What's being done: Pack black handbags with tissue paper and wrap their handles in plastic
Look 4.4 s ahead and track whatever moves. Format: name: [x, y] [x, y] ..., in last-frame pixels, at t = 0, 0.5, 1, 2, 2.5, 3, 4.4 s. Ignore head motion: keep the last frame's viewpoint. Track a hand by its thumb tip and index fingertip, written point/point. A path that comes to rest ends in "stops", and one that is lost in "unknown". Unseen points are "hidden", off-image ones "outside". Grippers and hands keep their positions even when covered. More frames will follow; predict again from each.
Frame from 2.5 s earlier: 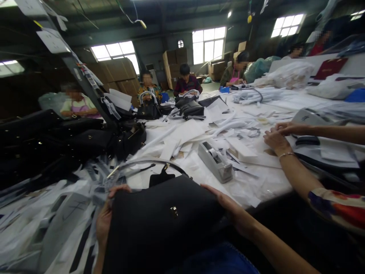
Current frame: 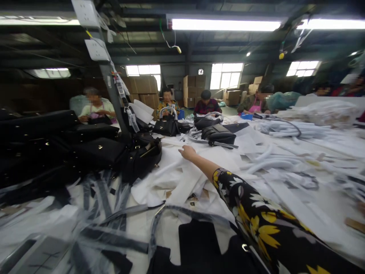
black handbag: [200, 255] [200, 255] outside outside outside stops
white tissue paper sheet: hidden hidden [179, 175] outside outside outside [196, 254]

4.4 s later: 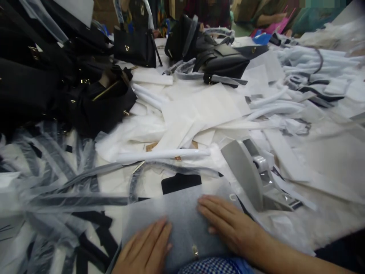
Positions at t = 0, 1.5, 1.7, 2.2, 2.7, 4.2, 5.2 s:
black handbag: [182, 225] [186, 228] [189, 230] [191, 242] [192, 246] [193, 248] [196, 245]
white tissue paper sheet: [180, 225] [187, 242] [192, 249] [186, 254] stops
left hand: [165, 244]/[171, 223] outside/[199, 232] [193, 265]/[201, 234] [196, 264]/[199, 232] outside outside [203, 272]/outside
right hand: [208, 231]/[197, 210] [200, 204]/[193, 194] [198, 200]/[195, 191] [188, 206]/[180, 196] [206, 249]/[188, 247] [201, 256]/[190, 251] [202, 260]/[193, 250]

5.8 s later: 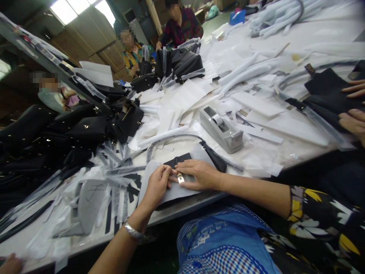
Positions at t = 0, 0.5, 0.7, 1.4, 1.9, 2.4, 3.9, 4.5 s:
left hand: [172, 167]/[173, 173] [125, 219]/[128, 213] [131, 262]/[133, 250] [119, 266]/[116, 251] [174, 199]/[184, 187] [176, 201]/[187, 192] [180, 200]/[188, 190] [172, 200]/[187, 188]
right hand: [181, 185]/[175, 173] [182, 184]/[174, 173] [183, 183]/[175, 173] [183, 184]/[175, 174] [183, 185]/[172, 173] [182, 183]/[177, 179] [172, 125]/[160, 125] [156, 102]/[161, 104]

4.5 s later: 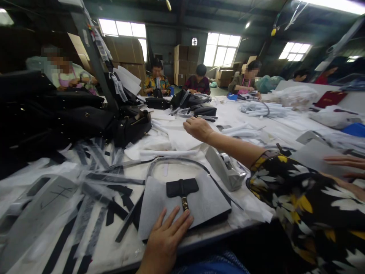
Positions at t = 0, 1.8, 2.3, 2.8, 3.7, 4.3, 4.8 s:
black handbag: [182, 199] [182, 199] [182, 203] [184, 203] [182, 203] [180, 193] [178, 185]
white tissue paper sheet: [180, 203] [180, 203] [180, 203] [180, 203] [180, 203] [180, 203] [154, 196]
white rectangular foam pad: [180, 139] hidden [183, 201] [187, 199] [181, 205] hidden hidden
white foam tube: [168, 153] [157, 155] [208, 239] [196, 225] hidden hidden [186, 177]
right hand: [186, 125]/[187, 128] [176, 155]/[176, 149] [245, 218]/[239, 211] [210, 218]/[204, 214] [229, 225]/[223, 218] [221, 236]/[217, 228] [218, 205]/[212, 196]

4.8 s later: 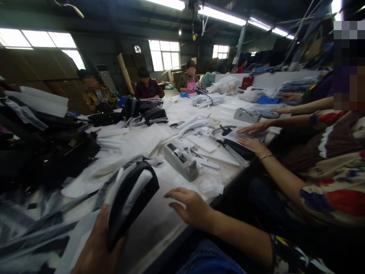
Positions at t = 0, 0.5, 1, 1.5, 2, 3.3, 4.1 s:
black handbag: [127, 204] [116, 201] [131, 219] [135, 220] stops
white tissue paper sheet: [83, 236] [64, 258] [109, 233] [117, 229] stops
white rectangular foam pad: hidden hidden [125, 217] [133, 222] stops
white foam tube: [137, 190] [114, 197] hidden hidden hidden hidden hidden
clear plastic strip: hidden hidden hidden hidden hidden [167, 236] [166, 226]
left hand: [117, 227]/[102, 207] [109, 222]/[83, 209] [133, 235]/[141, 213] [137, 240]/[152, 218] [137, 241]/[153, 218] [145, 237]/[150, 214] [144, 237]/[153, 214]
right hand: [172, 203]/[165, 197] [175, 185]/[176, 187] [155, 240]/[159, 238] unknown

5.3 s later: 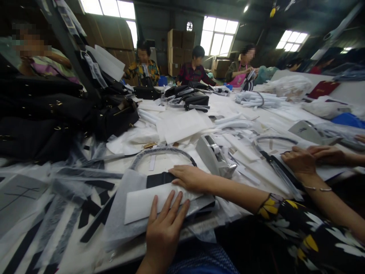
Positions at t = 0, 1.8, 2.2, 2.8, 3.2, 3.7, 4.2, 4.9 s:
clear plastic strip: [182, 190] [190, 190] [193, 194] [195, 247] [198, 262] [196, 252] [200, 264] [195, 217]
right hand: [173, 181]/[169, 172] [183, 177]/[184, 180] [196, 195]/[189, 186] [201, 267]/[197, 266] outside [207, 246]/[193, 245] [201, 265]/[190, 265] [194, 209]/[183, 208]

